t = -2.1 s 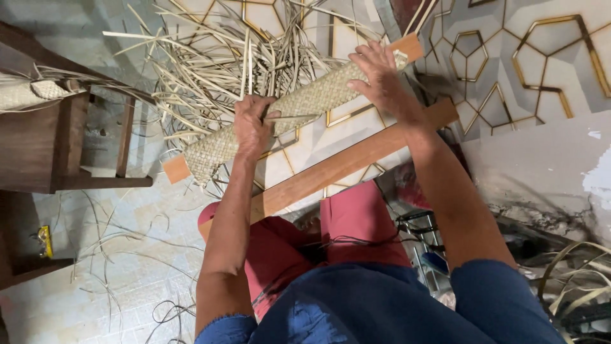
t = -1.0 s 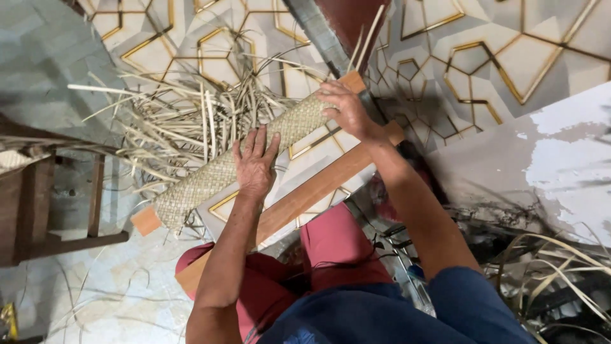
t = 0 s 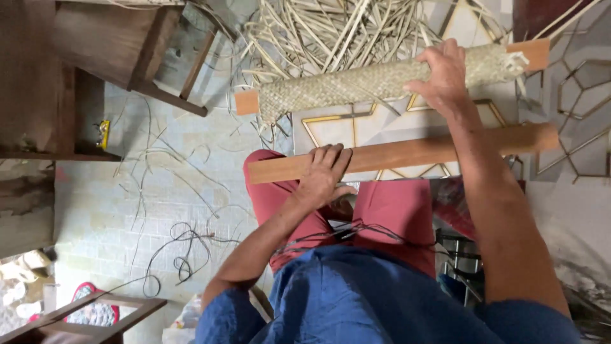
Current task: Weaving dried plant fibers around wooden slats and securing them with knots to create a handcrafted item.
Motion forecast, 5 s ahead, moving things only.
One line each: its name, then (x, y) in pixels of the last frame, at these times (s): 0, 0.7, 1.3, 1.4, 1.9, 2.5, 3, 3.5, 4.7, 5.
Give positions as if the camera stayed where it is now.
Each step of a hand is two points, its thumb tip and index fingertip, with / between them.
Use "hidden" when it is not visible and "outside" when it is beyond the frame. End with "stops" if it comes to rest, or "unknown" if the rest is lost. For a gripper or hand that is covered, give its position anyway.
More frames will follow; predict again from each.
long bare wooden slat: (401, 154) (405, 152) (405, 152) (405, 152) (405, 152) (401, 153) (389, 120) (398, 80) (383, 74) (380, 73)
woven fiber mat rolled around a slat: (387, 82) (384, 80) (384, 80) (383, 80) (383, 79) (383, 79) (380, 78) (390, 67) (386, 84) (385, 85)
left hand: (353, 187)/(346, 149) (347, 92)/(354, 81) (329, 63)/(337, 48) (327, 61)/(338, 54) (332, 58)/(325, 60) (350, 187)/(351, 144) (351, 142)/(350, 109) (352, 108)/(350, 70) (350, 99)/(344, 63) (347, 99)/(340, 62)
right hand: (405, 85)/(419, 62) (402, 85)/(412, 63) (404, 85)/(412, 60) (403, 86)/(413, 62) (401, 84)/(412, 62) (402, 84)/(412, 60) (396, 61)/(422, 75) (389, 47)/(412, 63) (414, 90)/(413, 63) (409, 92)/(412, 63)

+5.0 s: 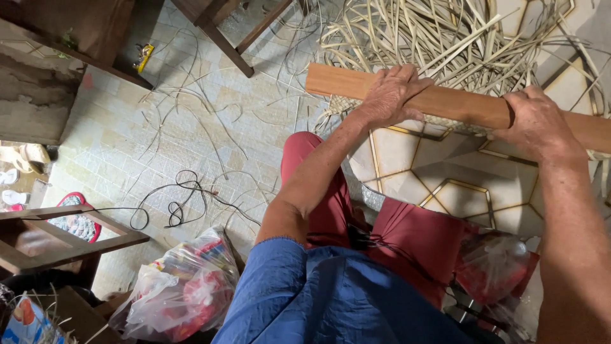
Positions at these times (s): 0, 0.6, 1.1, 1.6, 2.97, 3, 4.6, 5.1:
long bare wooden slat: (468, 107) (478, 110) (454, 106) (455, 105) (461, 109) (459, 107) (474, 112) (461, 118)
woven fiber mat rolled around a slat: (460, 118) (468, 119) (463, 130) stops
left hand: (423, 120)/(432, 81) (424, 120)/(439, 82) (467, 126)/(471, 86) (472, 126)/(469, 86) (467, 128)/(469, 91) (468, 128)/(468, 91) (318, 58)/(319, 85) unknown
right hand: (488, 136)/(503, 108) (498, 128)/(507, 114) (494, 121)/(495, 102) outside outside outside (485, 134)/(501, 97) (493, 138)/(498, 105)

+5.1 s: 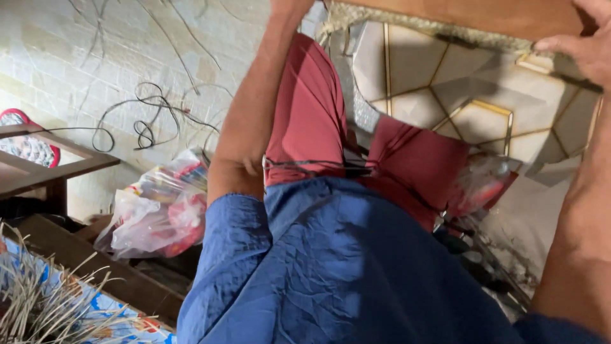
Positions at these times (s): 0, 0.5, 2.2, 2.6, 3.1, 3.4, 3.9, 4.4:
long bare wooden slat: (496, 11) (524, 28) hidden hidden hidden hidden (515, 23) (536, 22)
black rubber tie strip: (344, 166) (344, 166) (348, 166) (346, 164) (358, 176) (303, 169) (242, 56) hidden
right hand: (536, 40)/outside (536, 47)/(580, 17) (466, 77)/(475, 87) (464, 104)/(472, 117) unknown

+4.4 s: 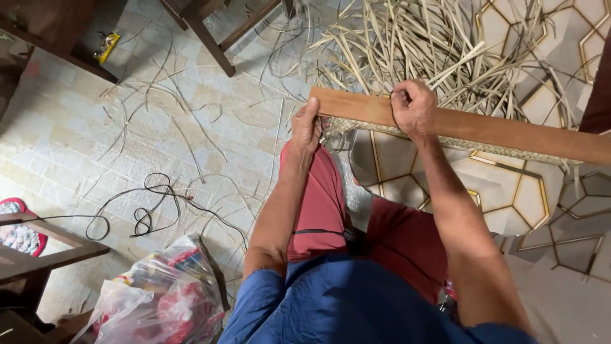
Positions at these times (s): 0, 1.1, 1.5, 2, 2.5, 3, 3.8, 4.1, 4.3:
long bare wooden slat: (470, 127) (461, 124) (454, 121) (458, 121) (465, 121) (465, 122) (460, 114) stops
black rubber tie strip: hidden hidden hidden hidden hidden (322, 84) (314, 77) (297, 87) (323, 72)
left hand: (316, 99)/(320, 106) (327, 100)/(321, 104) (329, 101)/(322, 106) (320, 108)/(314, 94) (327, 96)/(328, 90) (330, 99)/(331, 96) (331, 114)/(329, 116) (323, 135)/(321, 139) (327, 96)/(327, 100)
right hand: (394, 93)/(393, 92) (339, 84)/(332, 83) (322, 82)/(327, 89) (328, 81)/(335, 90) (335, 79)/(334, 84) (330, 81)/(330, 83) (332, 77)/(337, 84) (330, 70)/(341, 80) (332, 70)/(342, 81)

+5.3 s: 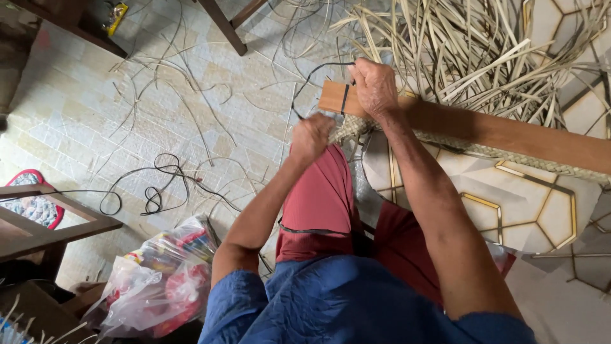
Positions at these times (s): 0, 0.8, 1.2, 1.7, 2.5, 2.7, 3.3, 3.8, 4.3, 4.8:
long bare wooden slat: (475, 128) (487, 133) (489, 135) (488, 133) (481, 130) (481, 130) (481, 130) (487, 132) stops
black rubber tie strip: (342, 96) (347, 92) (349, 88) (347, 98) (344, 99) (346, 97) (348, 97) (356, 75) (350, 80) (343, 86)
left hand: (332, 118)/(326, 132) (354, 77)/(344, 75) (365, 51)/(353, 50) (360, 76)/(363, 49) (328, 126)/(329, 134) (326, 139)/(334, 133) (342, 94)/(336, 96) (344, 84)/(350, 91) (349, 84)/(347, 91) (341, 81)/(348, 88)
right hand: (349, 65)/(361, 82) (354, 69)/(372, 84) (351, 72)/(362, 82) (356, 75)/(364, 86) (359, 63)/(351, 59) (365, 61)/(354, 58) (365, 62)/(358, 59) (363, 55)/(360, 51) (360, 62)/(358, 57) (352, 83)/(335, 72)

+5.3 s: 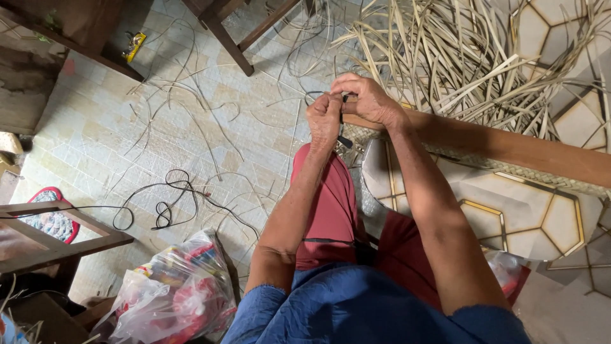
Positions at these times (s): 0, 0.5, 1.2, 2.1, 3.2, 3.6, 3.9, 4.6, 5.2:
long bare wooden slat: (475, 140) (476, 139) (475, 138) (482, 153) (481, 152) (482, 153) (484, 152) (482, 161) (479, 171)
black rubber tie strip: (342, 105) (346, 102) (343, 101) (350, 94) (348, 95) (346, 92) (346, 91) (347, 91) (350, 102)
right hand: (335, 110)/(332, 94) (341, 105)/(340, 99) (347, 89)/(340, 88) (370, 84)/(371, 86) (361, 75)/(364, 86) (349, 94)/(342, 86) (348, 94)/(347, 82) (367, 68)/(374, 82) (369, 120)/(373, 122)

